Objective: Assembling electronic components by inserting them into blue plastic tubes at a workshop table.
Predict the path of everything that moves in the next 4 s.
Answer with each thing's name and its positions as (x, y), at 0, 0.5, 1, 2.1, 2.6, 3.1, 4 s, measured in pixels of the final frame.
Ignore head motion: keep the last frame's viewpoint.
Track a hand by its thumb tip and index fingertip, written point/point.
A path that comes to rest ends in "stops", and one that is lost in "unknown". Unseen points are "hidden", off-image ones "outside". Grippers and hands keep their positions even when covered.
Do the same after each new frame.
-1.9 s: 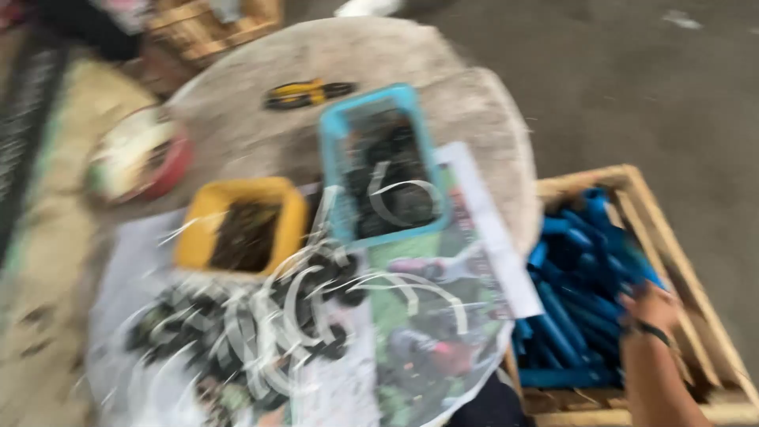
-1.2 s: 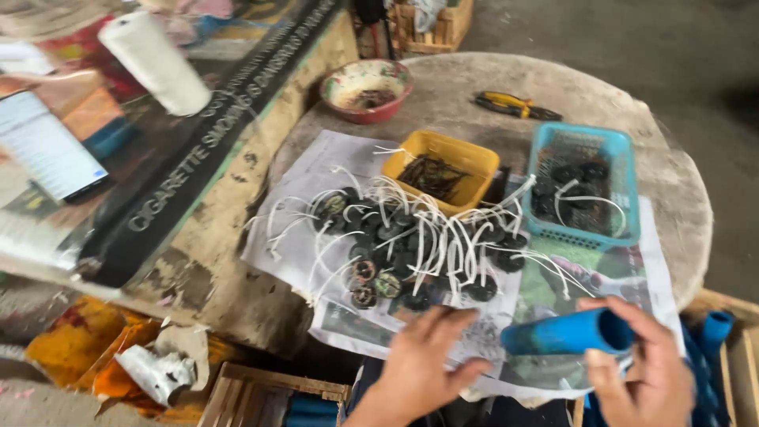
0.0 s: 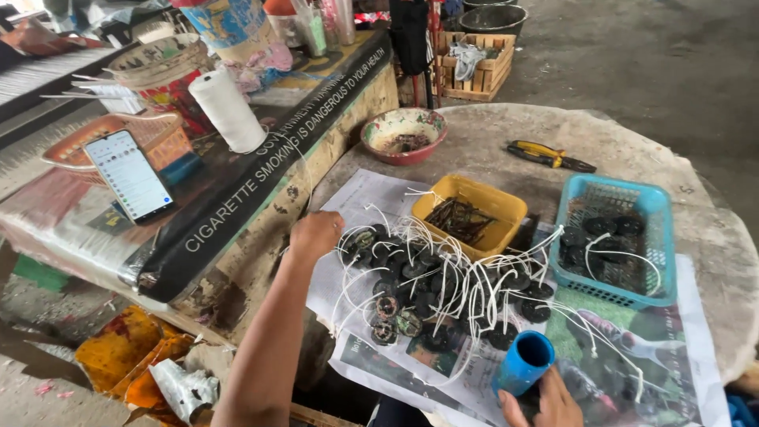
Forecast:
blue plastic tube: (522, 365) (525, 363) (526, 363) (522, 400) stops
black round cap with white string: (349, 247) (357, 243) (347, 241) (427, 198) (512, 307) (534, 318) (535, 322)
left hand: (338, 228)/(343, 228) (345, 250)/(350, 235) (344, 251)/(342, 234) (410, 183)/(445, 199) (506, 282)/(503, 288) (519, 323)/(529, 291) (525, 342)/(534, 311)
right hand: (500, 391)/(535, 356) (502, 388)/(527, 365) (502, 383)/(522, 360) (560, 382)/(577, 341) (526, 314)/(527, 281) (537, 326)/(535, 284) (540, 330)/(533, 289)

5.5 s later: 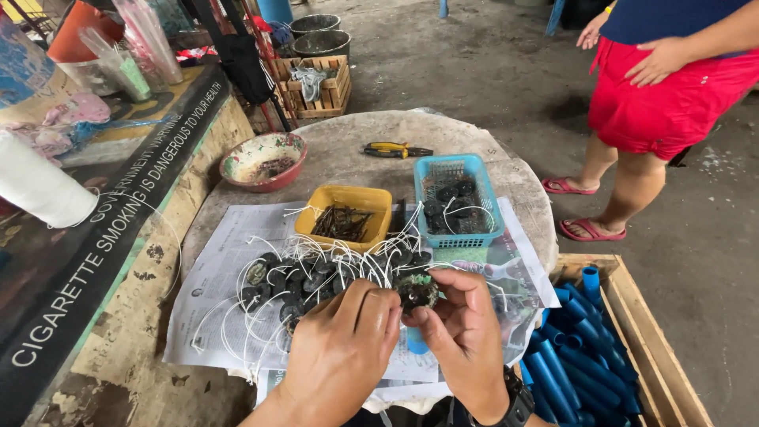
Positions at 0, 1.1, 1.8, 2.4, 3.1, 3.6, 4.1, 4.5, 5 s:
black round cap with white string: (416, 292) (471, 296) (466, 268) (448, 280) (443, 277) (419, 207) (382, 209) (401, 247) (392, 263)
left hand: (396, 299)/(386, 315) (345, 212)/(312, 164) (451, 285)/(448, 264) (443, 297)/(432, 274) (446, 310)/(428, 249) (437, 241)/(409, 181) (399, 241)/(372, 183) (413, 280)/(389, 218) (405, 284)/(388, 234)
right hand: (420, 311)/(432, 278) (474, 304)/(481, 279) (475, 283)/(470, 246) (458, 288)/(450, 252) (452, 283)/(446, 252) (440, 274)/(436, 270) (433, 268)/(421, 258) (426, 302)/(419, 298) (430, 305)/(424, 274)

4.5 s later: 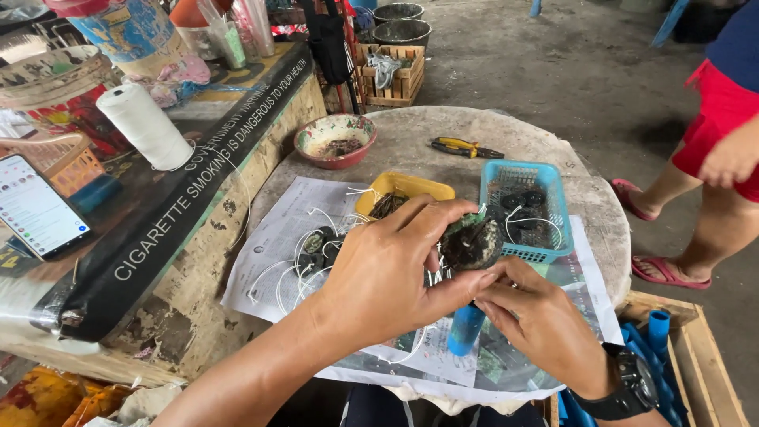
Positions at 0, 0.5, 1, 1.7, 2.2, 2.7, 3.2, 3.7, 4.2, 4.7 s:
blue plastic tube: (465, 329) (465, 329) (477, 324) (473, 335) (481, 332) (485, 329) (477, 324) (531, 291) (523, 294) (496, 307)
black round cap with white string: (471, 242) (457, 257) (467, 271) (473, 286) (475, 286) (471, 290) (469, 293) (567, 267) (559, 276) (444, 346)
left hand: (485, 276)/(471, 209) (468, 280)/(457, 228) (475, 300)/(469, 253) (481, 310)/(470, 264) (485, 309)/(476, 273) (477, 315)/(476, 270) (478, 313)/(479, 269) (457, 302)/(458, 278) (491, 283)/(495, 279) (497, 259)/(494, 258)
right hand: (482, 304)/(475, 298) (484, 307)/(483, 276) (490, 303)/(493, 289) (479, 322)/(488, 320) (477, 318)/(486, 284) (473, 316)/(494, 266) (474, 317)/(475, 285) (568, 282)/(562, 281) (558, 290)/(551, 287) (543, 305)/(527, 283)

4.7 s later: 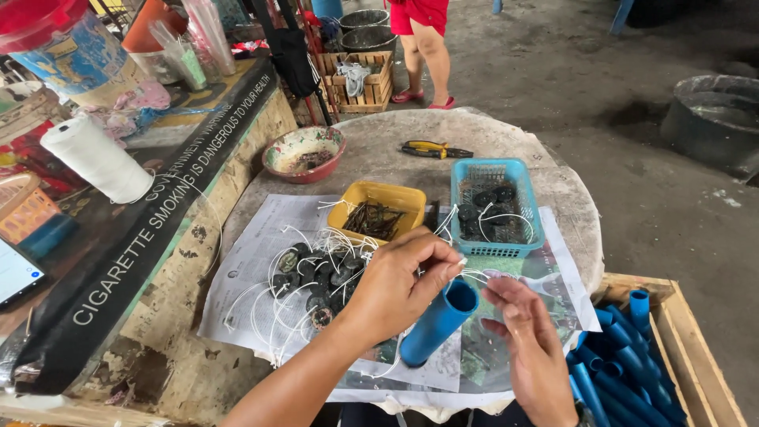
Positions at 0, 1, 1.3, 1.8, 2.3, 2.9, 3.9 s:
black round cap with white string: (412, 359) (443, 352) (444, 351) (445, 350) (447, 348) (446, 348) hidden
left hand: (457, 265)/(455, 263) (433, 281)/(426, 286) (440, 306)/(444, 304) (447, 298)/(447, 286) (434, 286)/(431, 292) (434, 286)/(432, 289) (412, 304)/(427, 308)
right hand: (512, 303)/(497, 282) (452, 310)/(449, 306) (458, 302)/(450, 300) (458, 299)/(449, 297) (451, 300)/(452, 290) (451, 308)/(452, 297) (447, 310)/(443, 303)

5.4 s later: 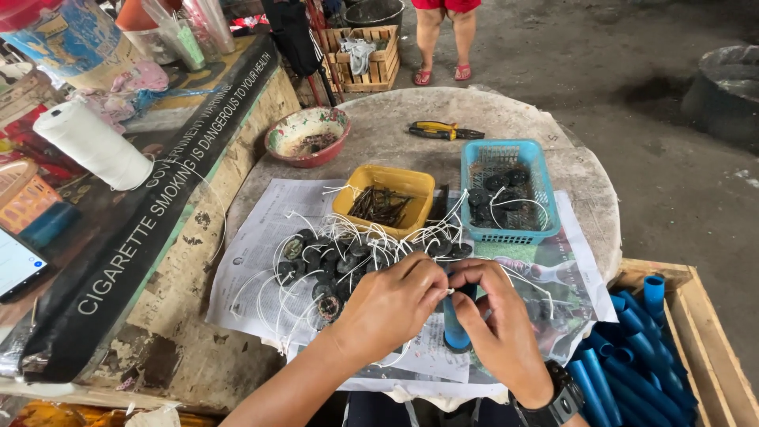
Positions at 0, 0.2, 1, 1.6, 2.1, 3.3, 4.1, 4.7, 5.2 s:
black round cap with white string: (458, 346) (458, 348) (456, 350) (444, 353) hidden (442, 356) (447, 356) hidden hidden
small metal pin: hidden hidden hidden hidden hidden (433, 296) (440, 306) (446, 306) (448, 302)
left hand: (439, 285)/(432, 286) (444, 285)/(440, 283) (448, 293)/(440, 282) (415, 253)/(415, 251) (370, 198)/(376, 202) (423, 305)/(422, 301) (434, 318)/(433, 310) (438, 316)/(439, 305) (440, 311)/(439, 305)
right hand: (459, 295)/(449, 293) (460, 293)/(453, 295) (465, 289)/(459, 294) (465, 295)/(465, 299) (467, 298)/(472, 306) (470, 277)/(464, 291) (466, 274)/(462, 277) (474, 271)/(469, 277) (473, 270)/(470, 277)

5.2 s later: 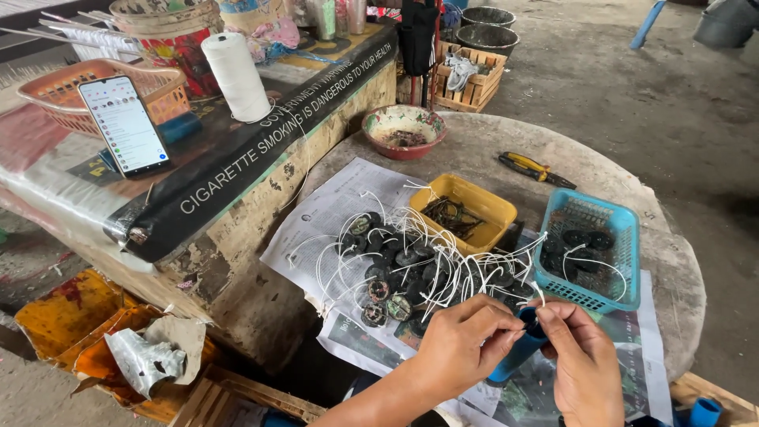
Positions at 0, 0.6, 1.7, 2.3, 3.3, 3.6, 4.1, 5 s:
black round cap with white string: hidden (495, 380) (499, 374) (505, 375) (505, 328) (516, 338) (512, 330) (524, 339)
left hand: (518, 330)/(520, 324) (499, 315)/(497, 315) (505, 323)/(479, 341) (505, 330)/(484, 351) (515, 359)/(513, 306) (530, 369)/(531, 308) (513, 355)/(516, 309) (520, 359)/(511, 312)
right hand: (547, 308)/(541, 313) (528, 335)/(525, 310) (535, 326)/(528, 329) (527, 357)/(527, 329) (571, 382)/(595, 347) (522, 366)/(531, 327) (510, 362)/(521, 326) (515, 360)/(521, 317)

